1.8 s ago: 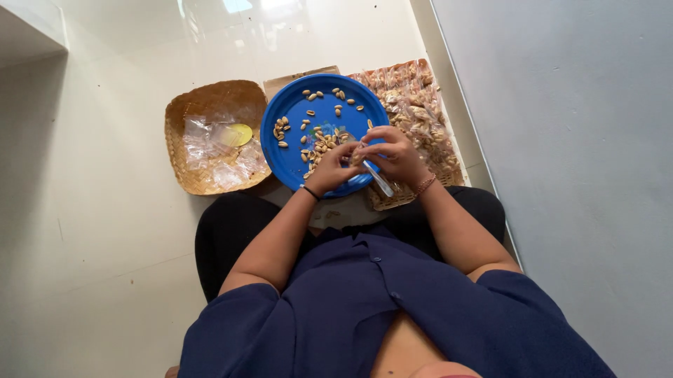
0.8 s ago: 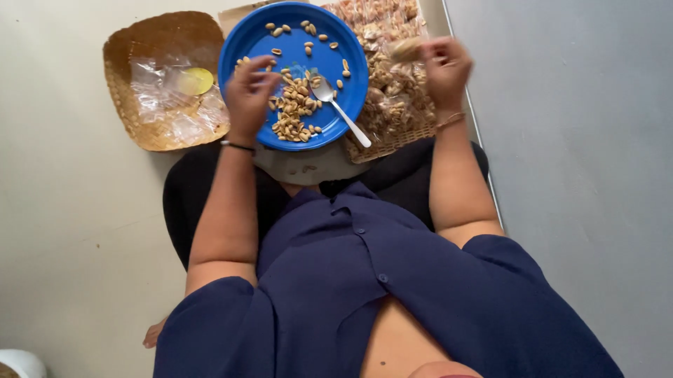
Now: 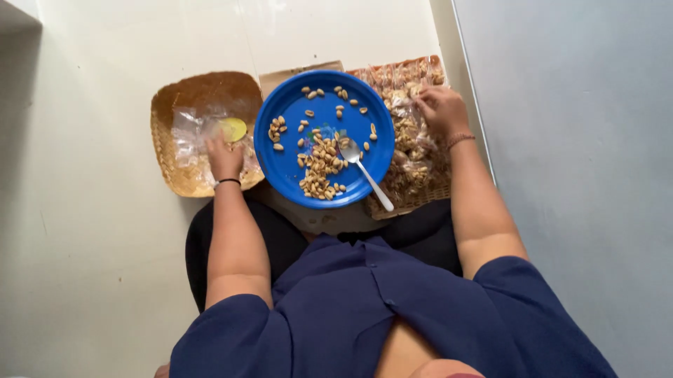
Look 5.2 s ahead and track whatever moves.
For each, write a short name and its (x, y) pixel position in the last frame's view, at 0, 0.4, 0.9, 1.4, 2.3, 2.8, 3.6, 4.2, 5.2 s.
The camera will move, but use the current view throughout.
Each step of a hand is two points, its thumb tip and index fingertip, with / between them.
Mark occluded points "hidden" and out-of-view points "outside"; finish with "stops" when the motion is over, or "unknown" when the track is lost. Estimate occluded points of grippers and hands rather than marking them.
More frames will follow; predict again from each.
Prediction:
small clear plastic bag of peanuts: (408, 102) (411, 99) (416, 95) (395, 119) hidden hidden hidden hidden hidden
small clear plastic bag: hidden (229, 144) (218, 133) (264, 141) (364, 154) (349, 159) (349, 159) (352, 163) (270, 144)
left hand: (241, 143)/(221, 128) (251, 156)/(245, 152) (236, 144)/(234, 146) (255, 139)/(253, 137) (344, 157)/(335, 151) (352, 161)/(354, 162) (351, 162)/(350, 163) (358, 177)/(357, 170) (282, 133)/(276, 138)
right hand: (414, 100)/(419, 100) (421, 103)/(421, 102) (427, 103)/(426, 101) (410, 123)/(402, 121) (363, 151)/(367, 153) (353, 172)/(355, 170) (356, 176)/(353, 170) (357, 178)/(353, 179) (381, 186)/(379, 176)

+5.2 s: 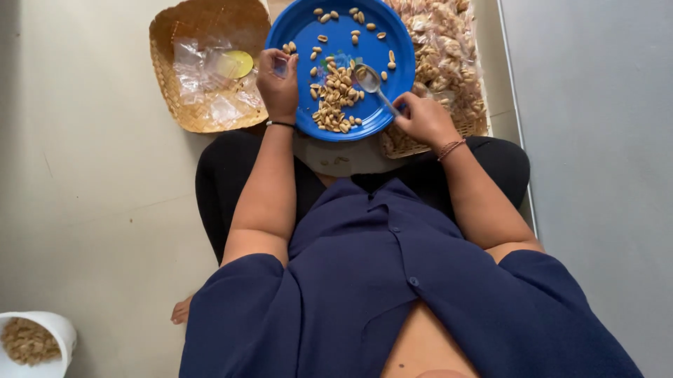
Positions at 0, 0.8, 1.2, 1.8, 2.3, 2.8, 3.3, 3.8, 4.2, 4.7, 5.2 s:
small clear plastic bag: (281, 67) (331, 77) (330, 67) (351, 38) (377, 46) (321, 70) (293, 62) (314, 73) (343, 76) (338, 73) (353, 72)
metal spoon: (383, 97) (379, 100) (392, 92) (444, 30) (418, 40) outside (343, 28) (438, 79) (393, 107) (402, 97) (434, 71)
left hand: (294, 55)/(286, 60) (339, 69)/(332, 74) (346, 53)/(334, 58) (359, 37)/(353, 43) (394, 47)/(380, 46) (337, 60)/(324, 66) (302, 47)/(293, 59) (325, 62)/(314, 74) (358, 71)/(345, 80) (353, 71)/(338, 74) (363, 75)/(352, 75)
right hand: (399, 119)/(396, 109) (389, 115)/(380, 108) (414, 80)/(402, 88) (498, 2)/(475, 15) outside/(413, 33) (424, 13)/(415, 9) (370, 44)/(359, 41) (455, 50)/(449, 62) (407, 78)/(396, 88) (444, 63)/(419, 77) (478, 32)/(444, 55)

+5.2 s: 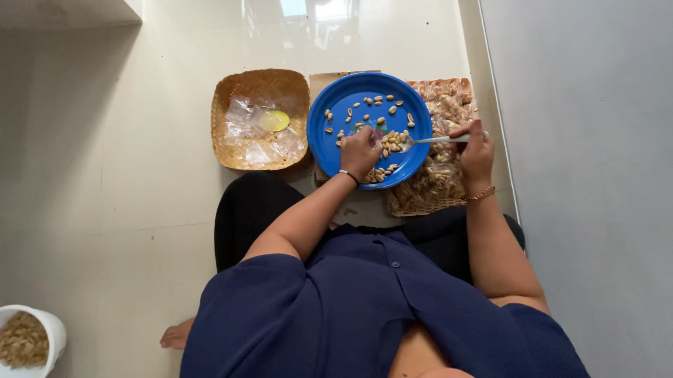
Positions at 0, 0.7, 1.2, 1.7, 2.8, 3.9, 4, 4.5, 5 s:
small clear plastic bag: (373, 139) (380, 144) (373, 142) (353, 133) (364, 122) (390, 97) (388, 97) (381, 110) (373, 166)
metal spoon: (433, 140) (401, 139) (438, 134) (406, 157) (416, 147) (409, 77) (413, 75) (416, 94) (425, 111)
left hand: (381, 142)/(372, 140) (391, 153)/(384, 139) (382, 143)/(371, 132) (361, 128)/(353, 133) (384, 118)/(364, 121) (406, 106)/(389, 97) (406, 107)/(386, 98) (389, 110)/(383, 108) (388, 176)/(377, 169)
right hand: (478, 120)/(450, 134) (405, 128)/(415, 138) (459, 134)/(456, 138) (425, 157)/(419, 151) (450, 132)/(428, 145) (399, 56)/(428, 65) (404, 48)/(436, 69) (430, 76)/(428, 86) (443, 113)/(439, 110)

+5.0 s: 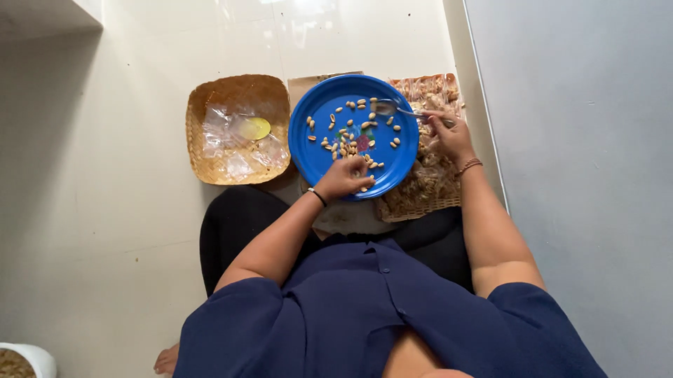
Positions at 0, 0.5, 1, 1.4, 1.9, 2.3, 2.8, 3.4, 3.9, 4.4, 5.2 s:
small clear plastic bag: (360, 172) (364, 174) (351, 138) (372, 100) (389, 120) (380, 137) (353, 137) (355, 138) (364, 159) (377, 141) (371, 111)
metal spoon: (410, 112) (394, 162) (420, 140) (464, 90) (410, 105) (406, 130) (424, 151) (384, 175) (383, 177) stops
left hand: (375, 181)/(363, 175) (377, 187)/(367, 179) (371, 145)/(352, 141) (375, 105)/(369, 100) (406, 128)/(387, 115) (392, 142)/(378, 131) (369, 137)/(357, 134) (378, 145)/(364, 128) (370, 158)/(379, 122) (385, 160)/(385, 129) (378, 117)/(382, 109)
right hand: (428, 114)/(424, 110) (405, 153)/(399, 156) (440, 125)/(439, 143) (520, 61)/(489, 80) (399, 86)/(418, 103) (403, 119)/(409, 127) (444, 151)/(438, 154) (398, 192)/(399, 175) (362, 168)/(368, 169) (383, 144)/(385, 141) (378, 113)/(378, 109)

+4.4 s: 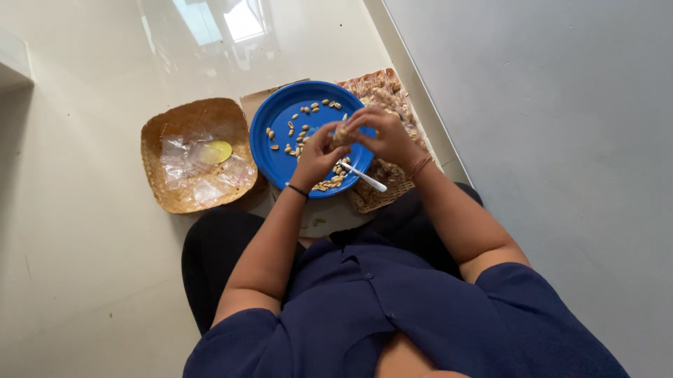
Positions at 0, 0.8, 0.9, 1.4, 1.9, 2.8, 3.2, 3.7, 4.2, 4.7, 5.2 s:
small clear plastic bag: (341, 134) (330, 104) (329, 104) (322, 138) (327, 143) (327, 150) stops
left hand: (352, 151)/(346, 123) (338, 108)/(339, 101) (332, 108)/(335, 108) (324, 138)/(326, 137) (333, 146)/(330, 141) (331, 152)/(331, 149) (337, 158)/(333, 145) (349, 165)/(333, 136) (345, 165)/(342, 142) (347, 160)/(341, 143) (344, 153)/(341, 141)
right hand: (347, 136)/(349, 133) (337, 105)/(336, 100) (336, 106)/(336, 103) (329, 143)/(324, 132) (335, 146)/(333, 140) (336, 154)/(333, 149) (338, 158)/(337, 152) (340, 154)/(339, 150) stops

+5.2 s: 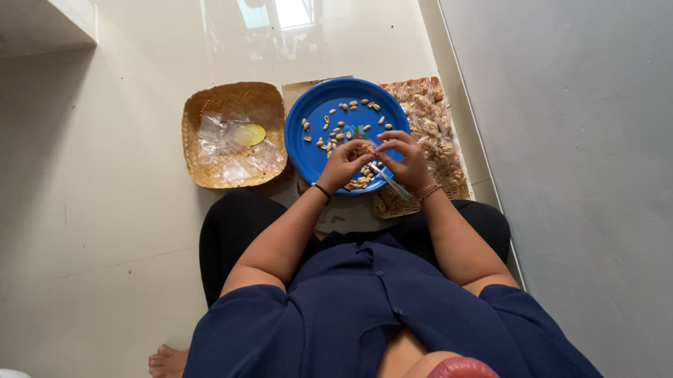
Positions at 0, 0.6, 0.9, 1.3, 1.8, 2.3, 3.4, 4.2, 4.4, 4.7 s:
small clear plastic bag: (363, 151) (365, 154) (364, 158) (368, 154) (367, 149) (368, 154) (434, 138) (432, 133) stops
left hand: (376, 154)/(376, 142) (374, 162)/(374, 146) (381, 168)/(378, 144) (378, 167)/(375, 145) (372, 154)/(373, 143) (380, 169)/(375, 140) (350, 196)/(353, 188) (332, 151)/(331, 149) (266, 132)/(260, 123) (253, 145)/(242, 129)
right hand: (376, 153)/(376, 150) (376, 162)/(375, 155) (372, 160)/(375, 157) (375, 156)/(375, 145) (378, 155)/(378, 152) (376, 154)/(376, 152) (451, 136)/(450, 139) (446, 141)/(453, 132) stops

